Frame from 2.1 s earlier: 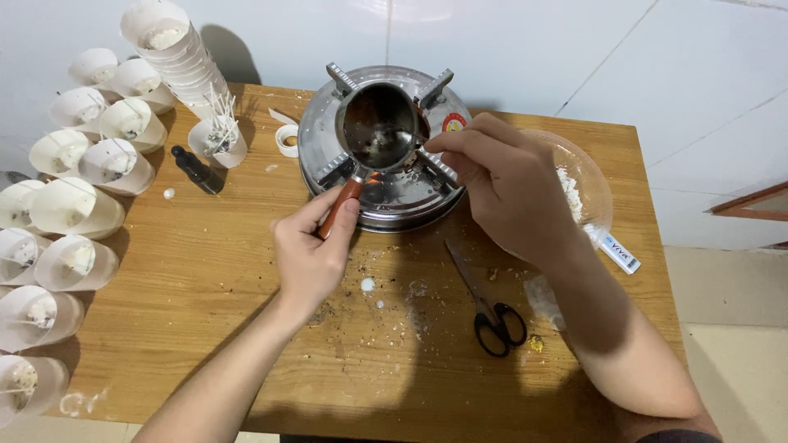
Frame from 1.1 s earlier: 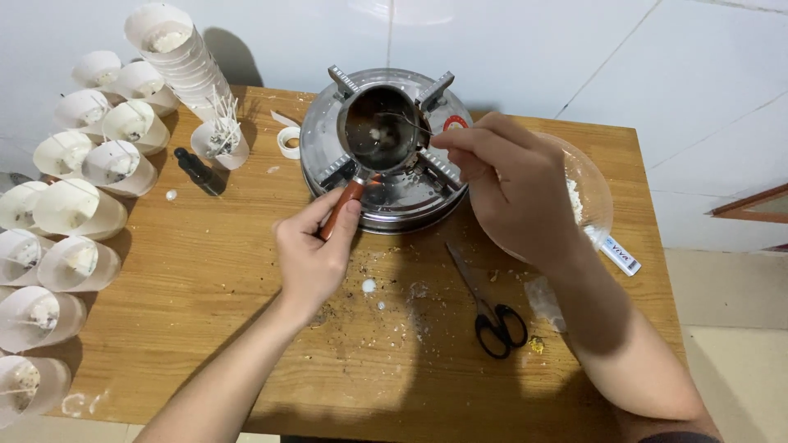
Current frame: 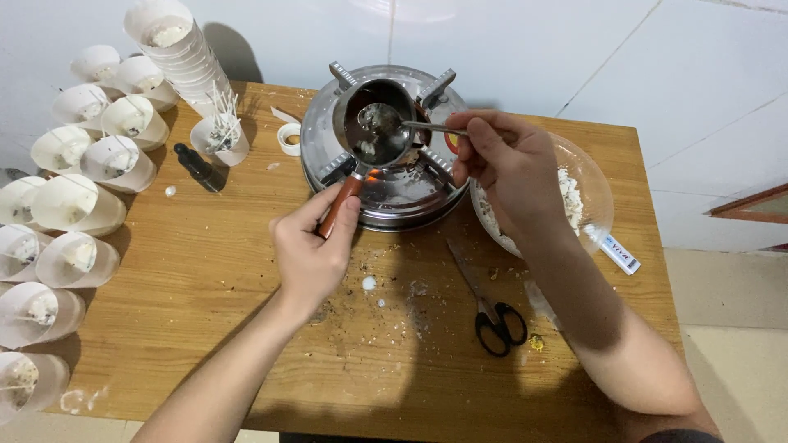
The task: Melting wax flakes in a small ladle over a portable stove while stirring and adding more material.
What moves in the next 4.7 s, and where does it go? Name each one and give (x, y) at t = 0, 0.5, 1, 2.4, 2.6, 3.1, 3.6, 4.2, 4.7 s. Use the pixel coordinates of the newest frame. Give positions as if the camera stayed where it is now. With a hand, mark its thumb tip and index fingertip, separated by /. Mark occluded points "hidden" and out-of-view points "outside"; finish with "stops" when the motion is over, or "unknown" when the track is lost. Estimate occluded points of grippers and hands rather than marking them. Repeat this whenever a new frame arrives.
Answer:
metal spoon: (426, 127) (430, 130) (417, 142) (417, 147) (417, 144) (417, 144) (414, 148) (420, 145) (414, 151)
right hand: (474, 121)/(452, 122) (459, 136)/(441, 139) (459, 128)/(440, 134) (445, 152)/(429, 161) (449, 151)/(431, 159) (446, 152)/(430, 160) (442, 153)/(428, 157) (451, 146)/(433, 151) (440, 159)/(426, 162)

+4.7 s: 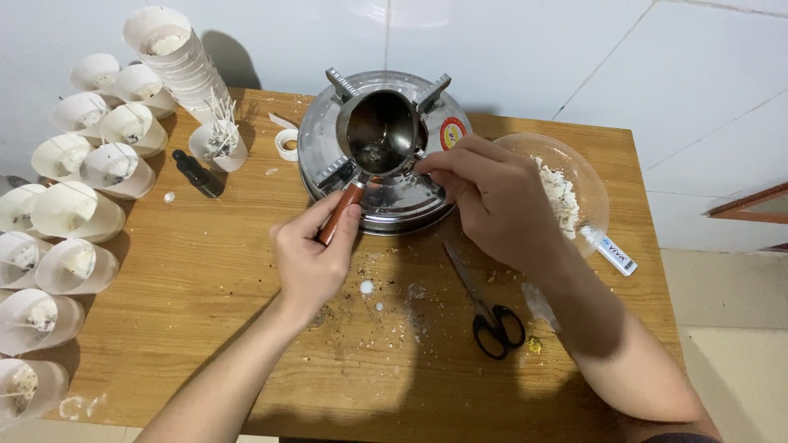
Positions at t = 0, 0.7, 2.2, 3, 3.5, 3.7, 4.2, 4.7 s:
metal spoon: (409, 156) (410, 150) (421, 134) (420, 138) (412, 152) (420, 142) (413, 148) (415, 147)
right hand: (434, 164)/(421, 166) (440, 160)/(425, 162) (469, 132)/(451, 132) (445, 146)/(429, 140) (454, 146)/(435, 145) (460, 143)/(438, 139) (447, 154)/(425, 147) (451, 147)/(431, 144)

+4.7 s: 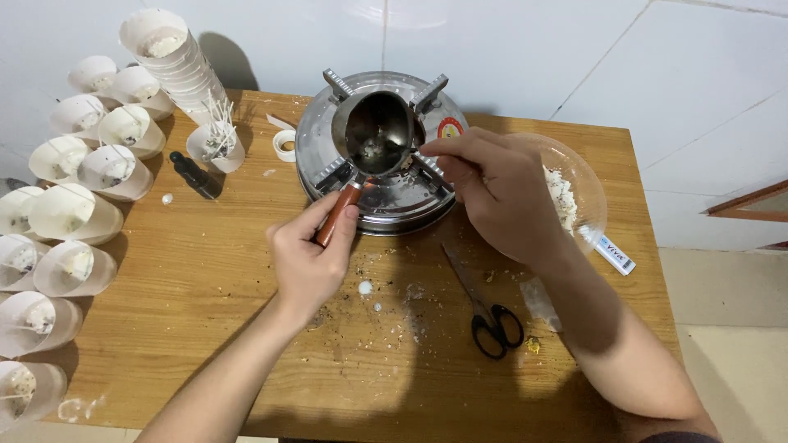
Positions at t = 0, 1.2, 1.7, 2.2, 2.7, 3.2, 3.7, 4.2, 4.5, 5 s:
small steel ladle with wooden handle: (372, 140) (377, 142) (372, 137) (373, 138) (375, 140) (377, 93) (374, 112) (375, 113) (374, 113) (369, 108)
metal spoon: (411, 148) (415, 149) (424, 126) (415, 147) (408, 156) (412, 98) (403, 112) (412, 83) (409, 81) (407, 94)
left hand: (359, 208)/(359, 195) (365, 213)/(359, 197) (349, 203)/(358, 194) (344, 199)/(356, 189) (351, 205)/(360, 194) (341, 143)/(332, 178) (319, 131)/(321, 158) (321, 134)/(290, 169) (320, 132)/(304, 163) (317, 130)/(273, 168)
right hand: (447, 147)/(428, 145) (447, 151)/(428, 155) (475, 124)/(449, 122) (443, 153)/(422, 150) (436, 159)/(419, 160) (433, 86)/(428, 93) (428, 89)/(420, 96) (430, 69)/(422, 81) (429, 74)/(417, 86) (425, 72)/(418, 91)

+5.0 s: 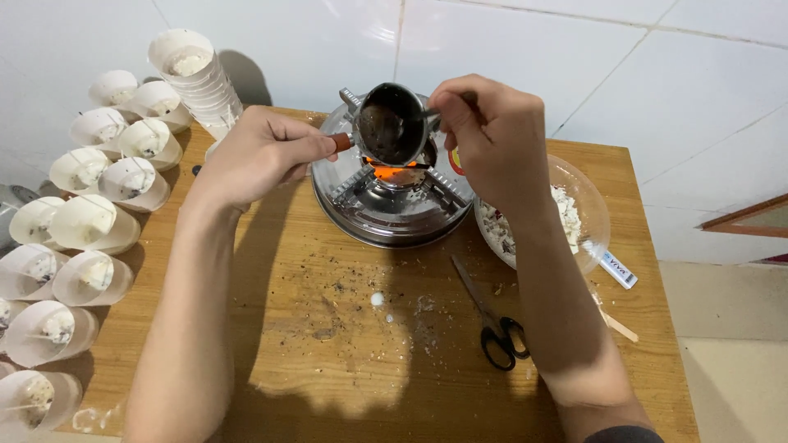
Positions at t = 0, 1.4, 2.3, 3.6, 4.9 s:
left hand: (337, 145)/(295, 181) (331, 136)/(332, 165) (335, 138)/(334, 168) (333, 137)/(334, 166) (338, 141)/(316, 177)
right hand: (443, 94)/(435, 111) (463, 85)/(450, 105) (461, 85)/(452, 104) (464, 85)/(447, 99) (461, 89)/(450, 105)

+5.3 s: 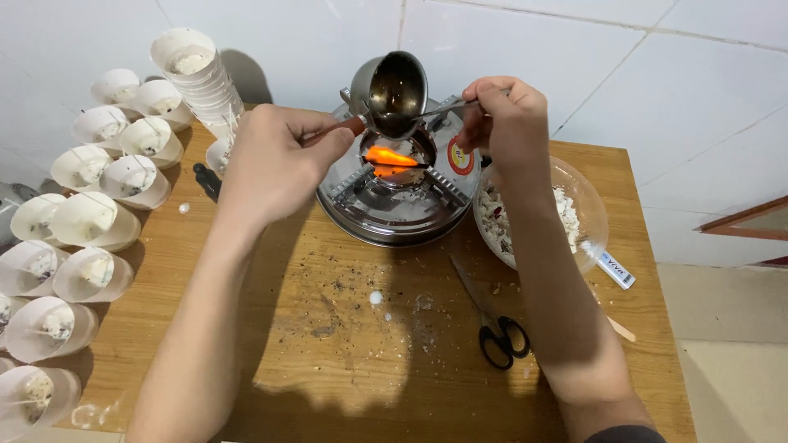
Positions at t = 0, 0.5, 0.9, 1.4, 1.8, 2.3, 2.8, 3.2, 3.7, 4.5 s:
metal spoon: (441, 108) (452, 78) (445, 80) (436, 96) (451, 72) (434, 110) (453, 70) (437, 108) (451, 72) (440, 87)
left hand: (349, 129)/(330, 175) (340, 126)/(328, 168) (343, 129)/(341, 163) (334, 124)/(342, 148) (334, 128)/(344, 149) (336, 128)/(344, 149) (333, 127)/(337, 157) (334, 124)/(339, 153) (330, 125)/(337, 151) (329, 125)/(327, 158)
right hand: (481, 89)/(467, 98) (512, 63)/(494, 70) (495, 68)/(471, 79) (487, 78)/(472, 87) (504, 61)/(482, 70) (477, 88)/(465, 96) (506, 60)/(484, 67) (479, 88)/(464, 98) (510, 62)/(489, 74) (500, 73)/(482, 81)

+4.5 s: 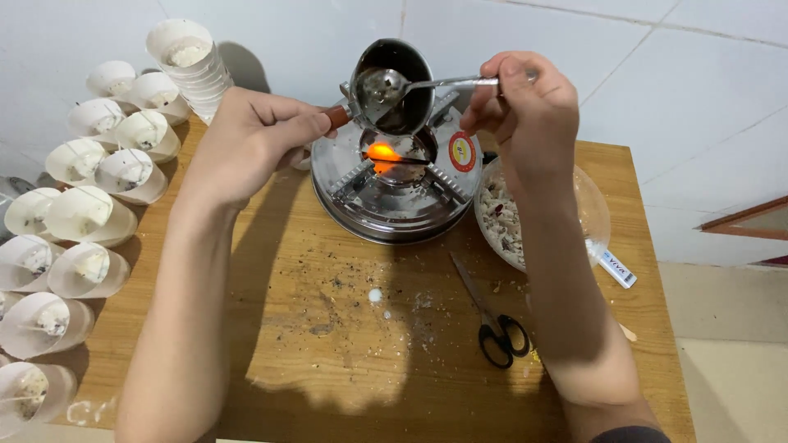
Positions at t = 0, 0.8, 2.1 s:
small steel ladle with wooden handle: (388, 90) (391, 93) (254, 319)
metal spoon: (443, 81) (437, 107) (294, 347)
left hand: (329, 119)/(327, 154) (336, 122)/(336, 162) (234, 392)/(258, 429)
right hand: (505, 67)/(486, 75) (487, 89)/(474, 97) (311, 319)/(287, 283)

